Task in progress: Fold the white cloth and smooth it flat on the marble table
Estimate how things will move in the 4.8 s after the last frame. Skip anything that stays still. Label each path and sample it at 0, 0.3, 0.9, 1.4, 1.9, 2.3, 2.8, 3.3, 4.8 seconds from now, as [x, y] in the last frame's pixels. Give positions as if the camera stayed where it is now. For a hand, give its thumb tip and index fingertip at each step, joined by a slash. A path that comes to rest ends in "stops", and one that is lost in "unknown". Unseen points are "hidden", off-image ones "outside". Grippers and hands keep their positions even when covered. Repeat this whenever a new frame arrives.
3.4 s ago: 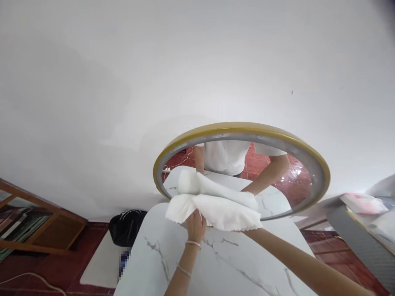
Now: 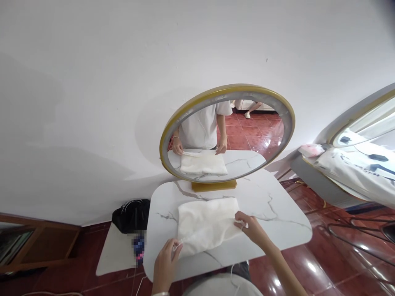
white cloth: [208, 225] [209, 226] [210, 228] [244, 216] [319, 223] [335, 193] [347, 247] [273, 220] [262, 207]
left hand: [180, 243]/[180, 250] [180, 251]/[179, 259] [178, 259]/[179, 261] [196, 233]/[193, 236] [252, 196]/[249, 195] [278, 203]/[280, 198] [281, 222]/[274, 223] [232, 189]/[236, 189] [244, 184]/[237, 179]
right hand: [237, 222]/[237, 223] [244, 232]/[235, 228] [243, 230]/[242, 234] [294, 206]/[290, 206] [363, 191]/[356, 190] outside [375, 202]/[361, 194] [273, 180]/[275, 180] [249, 185]/[247, 175]

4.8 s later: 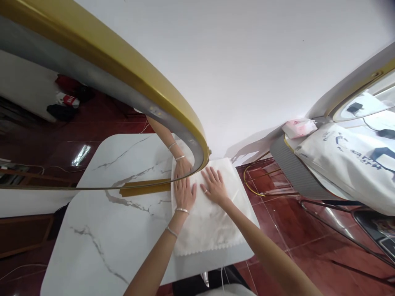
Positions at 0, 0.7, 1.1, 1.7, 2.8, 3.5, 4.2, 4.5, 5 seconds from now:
white cloth: [209, 212] [212, 198] [213, 195] [216, 210] [205, 223] [206, 227] [159, 243] [160, 239] [127, 250]
left hand: [194, 183]/[189, 175] [204, 187]/[200, 175] [206, 200]/[203, 185] [204, 228]/[203, 211] [188, 235]/[187, 220] [205, 198]/[206, 185] [169, 200]/[164, 186] [188, 200]/[188, 185] [158, 206]/[153, 190]
right hand: [201, 183]/[201, 170] [215, 173]/[216, 163] [218, 171]/[221, 161] [230, 218]/[233, 203] unknown

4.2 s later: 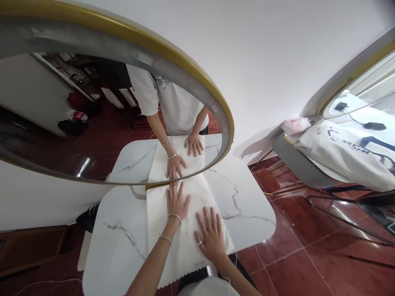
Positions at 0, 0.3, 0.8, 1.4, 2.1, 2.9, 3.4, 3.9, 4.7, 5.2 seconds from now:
white cloth: [185, 232] [185, 229] [156, 241] [144, 241] [144, 218] [134, 225] [139, 257] [159, 227] [131, 258] [129, 253]
left hand: [188, 195]/[184, 182] [206, 194]/[204, 181] [178, 201]/[174, 186] [150, 208]/[146, 196] [134, 190]/[132, 183] [119, 214]/[117, 203] [124, 282]/[109, 272] [144, 228]/[138, 215] [93, 269]/[87, 273] [84, 264]/[97, 259]
right hand: [198, 231]/[198, 214] [200, 232]/[200, 215] [171, 244]/[168, 226] [156, 225]/[156, 210] [143, 187]/[146, 179] [125, 204]/[127, 192] [134, 290]/[121, 273] [151, 236]/[147, 220] outside/[114, 277] [119, 285]/[117, 274]

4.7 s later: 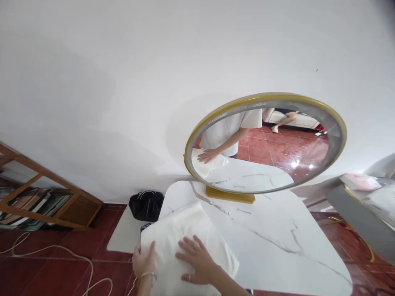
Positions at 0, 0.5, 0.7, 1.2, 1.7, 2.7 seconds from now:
white cloth: [185, 247] [195, 238] [216, 230] [246, 160] [249, 144] [261, 133]
left hand: [152, 241]/[142, 244] [177, 226]/[176, 229] [227, 260]/[220, 260] [247, 95]/[231, 113] [250, 104]/[249, 93] [228, 93]/[220, 113]
right hand: [182, 283]/[175, 255] [178, 266]/[174, 256] unknown

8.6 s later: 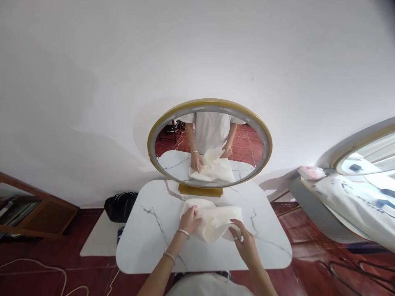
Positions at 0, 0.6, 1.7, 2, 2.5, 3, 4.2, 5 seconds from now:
white cloth: [213, 220] [209, 238] [207, 237] [209, 242] [209, 242] [211, 229] [248, 236] [242, 221]
left hand: [199, 216]/[198, 209] [172, 249]/[176, 249] [169, 250]/[175, 247] [170, 258]/[176, 255] [172, 257]/[174, 261] [167, 222]/[169, 225] [219, 200]/[221, 196] [228, 194]/[224, 187]
right hand: [232, 229]/[229, 223] [237, 254]/[235, 244] [244, 250]/[246, 253] [248, 256]/[247, 258] [247, 255]/[245, 257] [253, 219]/[251, 218] [263, 192]/[264, 195] [231, 193]/[230, 186]

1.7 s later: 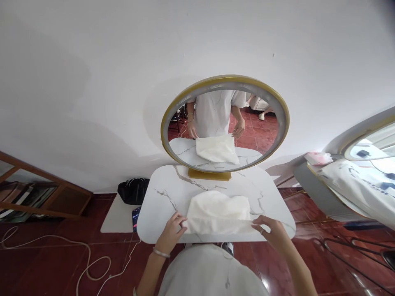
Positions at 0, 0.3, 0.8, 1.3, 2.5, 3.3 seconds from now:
white cloth: [218, 214] [220, 218] [220, 219] [225, 206] [255, 215] [248, 202]
left hand: [185, 224]/[190, 222] [185, 232]/[190, 229] [187, 231]/[188, 234] [184, 200]/[185, 202] [227, 183]/[229, 180] [235, 179]/[230, 172]
right hand: [254, 224]/[255, 227] [257, 229]/[255, 231] [256, 228]/[254, 231] [264, 198]/[261, 197] [270, 176]/[270, 179] [238, 178]/[237, 171]

